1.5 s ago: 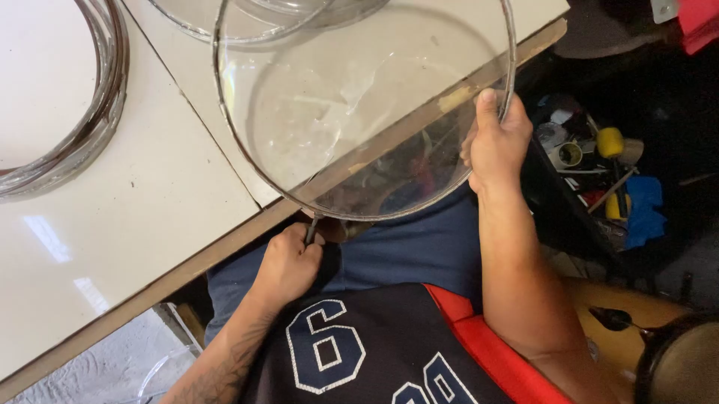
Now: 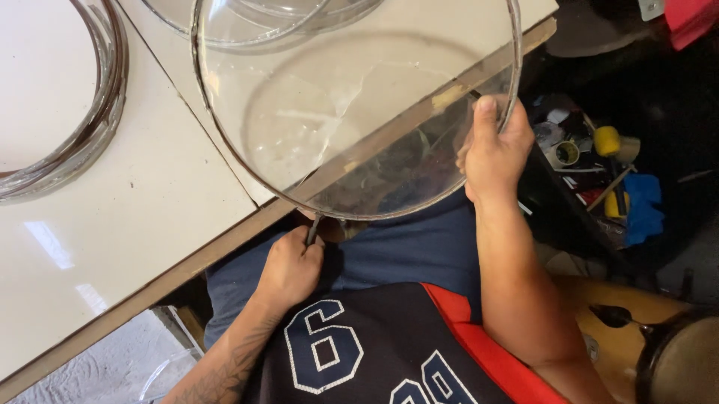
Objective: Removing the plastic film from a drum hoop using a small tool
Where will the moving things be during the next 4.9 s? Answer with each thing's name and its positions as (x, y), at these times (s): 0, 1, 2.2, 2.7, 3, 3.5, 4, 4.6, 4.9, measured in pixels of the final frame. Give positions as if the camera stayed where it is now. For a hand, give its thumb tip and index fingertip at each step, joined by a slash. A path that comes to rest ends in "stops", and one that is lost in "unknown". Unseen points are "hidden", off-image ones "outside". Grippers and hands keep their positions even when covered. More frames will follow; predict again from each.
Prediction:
drum hoop with clear plastic film: (356, 67) (366, 83) (362, 71) (359, 69) (360, 75) (370, 60) (368, 55) stops
small metal pliers-like tool: (313, 229) (302, 234) (301, 223) (300, 223) (300, 226) (308, 220) stops
left hand: (314, 244)/(319, 249) (304, 254)/(309, 256) (300, 241)/(297, 252) (295, 242)/(295, 252) (298, 242)/(293, 255) (307, 241)/(304, 252) (311, 236)/(308, 249) (311, 229)/(313, 241) (309, 232)/(312, 242)
right hand: (490, 100)/(474, 111) (479, 96)/(469, 106) (485, 89)/(473, 101) (481, 86)/(472, 98) (479, 87)/(470, 99) (490, 85)/(477, 97) (491, 88)/(478, 99) (498, 100)/(485, 109) (491, 87)/(477, 99)

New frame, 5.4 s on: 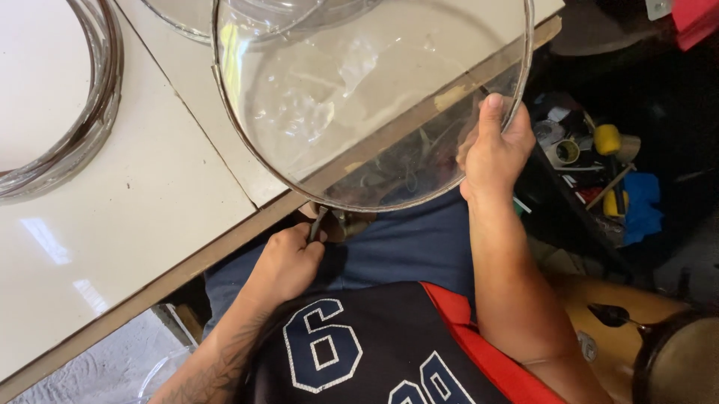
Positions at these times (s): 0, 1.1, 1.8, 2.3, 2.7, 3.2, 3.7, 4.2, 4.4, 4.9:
drum hoop with clear plastic film: (372, 58) (386, 65) (380, 62) (383, 64) (381, 60) (375, 59) stops
right hand: (497, 95)/(482, 106) (508, 145)/(493, 152) (508, 144)/(492, 151) (514, 138)/(498, 145) (513, 143)/(499, 149) (502, 122)/(487, 130) (496, 114)/(482, 124) stops

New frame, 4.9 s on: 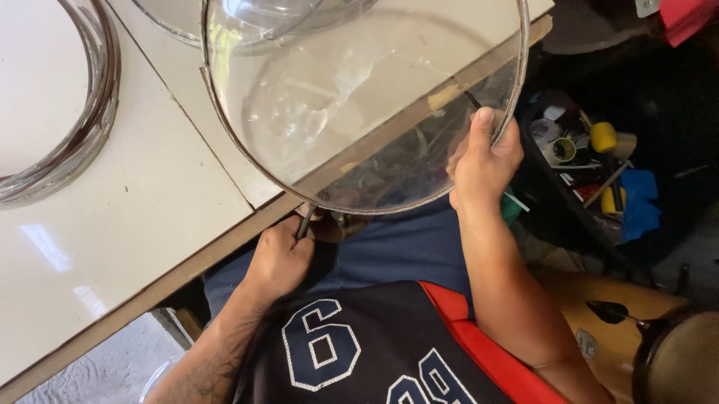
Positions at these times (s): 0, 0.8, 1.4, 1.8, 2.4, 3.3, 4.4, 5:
drum hoop with clear plastic film: (365, 58) (359, 53) (363, 59) (360, 54) (363, 54) (348, 46) (352, 47) (359, 51)
right hand: (489, 111)/(474, 121) (500, 79)/(487, 100) (501, 88)/(487, 111) (503, 91)/(487, 113) (506, 91)/(489, 115) (496, 93)/(482, 115) (495, 90)/(476, 113) (496, 110)/(480, 124)

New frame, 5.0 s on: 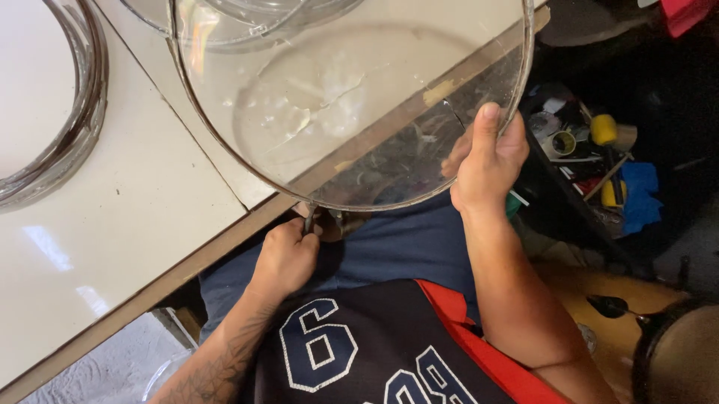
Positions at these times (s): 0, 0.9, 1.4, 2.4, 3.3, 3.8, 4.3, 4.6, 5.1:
drum hoop with clear plastic film: (352, 47) (351, 46) (345, 42) (333, 40) (353, 48) (349, 44) (338, 37) stops
small metal pliers-like tool: (309, 220) (307, 222) (295, 224) (300, 216) (299, 222) (299, 216) (301, 217) (300, 218) (300, 223)
left hand: (309, 234)/(312, 244) (310, 236)/(312, 241) (296, 242)/(306, 238) (301, 230)/(305, 239) (299, 240)/(297, 248) (303, 234)/(301, 242) stops
right hand: (493, 106)/(477, 121) (492, 103)/(475, 119) (484, 107)/(466, 118) (484, 120)/(465, 138) (494, 78)/(478, 99) (491, 79)/(476, 103) (494, 92)/(480, 113) (492, 79)/(475, 106) (488, 80)/(477, 103)

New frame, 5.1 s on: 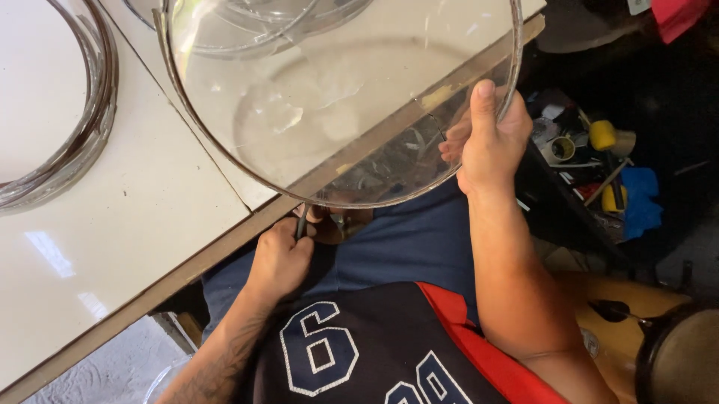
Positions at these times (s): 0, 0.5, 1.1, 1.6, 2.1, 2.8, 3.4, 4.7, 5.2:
drum hoop with clear plastic film: (342, 43) (352, 46) (352, 43) (357, 49) (359, 54) (358, 47) (356, 51) outside outside
small metal pliers-like tool: (302, 222) (306, 221) (307, 217) (307, 219) (308, 225) (311, 218) (307, 224) (281, 174) (259, 143)
left hand: (304, 232)/(304, 242) (309, 236)/(308, 247) (308, 230)/(309, 240) (307, 235)/(309, 243) (310, 239)/(310, 249) (313, 234)/(314, 244) (309, 240)/(310, 248) (283, 193)/(296, 186) (264, 163)/(283, 151)
right hand: (487, 82)/(476, 104) (492, 82)/(475, 105) (492, 101)/(478, 126) (491, 85)/(476, 109) (494, 93)/(475, 114) (498, 107)/(479, 129) (493, 93)/(474, 111) (532, 30)/(493, 64) outside

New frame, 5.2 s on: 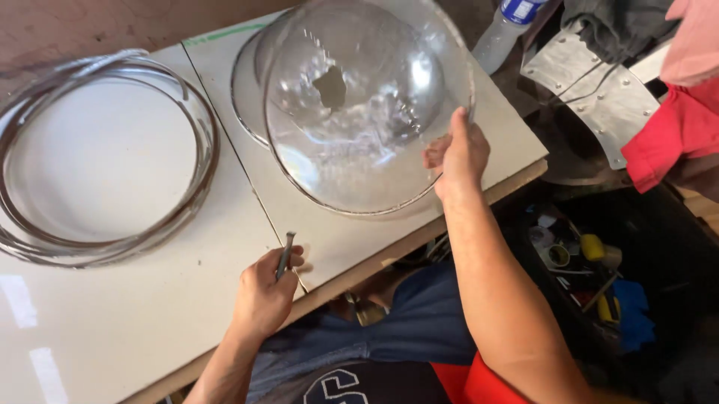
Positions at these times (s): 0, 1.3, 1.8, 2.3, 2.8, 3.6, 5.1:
drum hoop with clear plastic film: (370, 99) (302, 137) (308, 137) (306, 131) (308, 131) (312, 133) (306, 134)
small metal pliers-like tool: (284, 257) (246, 292) (248, 295) (249, 286) (254, 288) stops
left hand: (288, 276)/(303, 262) (260, 285)/(242, 279) (253, 288)/(251, 289) (252, 290)/(249, 290) (255, 292)/(252, 286) stops
right hand: (460, 109)/(445, 127) (388, 135)/(385, 143) (390, 137)/(389, 144) (390, 130)/(386, 136) (393, 122)/(387, 136) (391, 131)/(392, 140) (389, 126)/(383, 135)

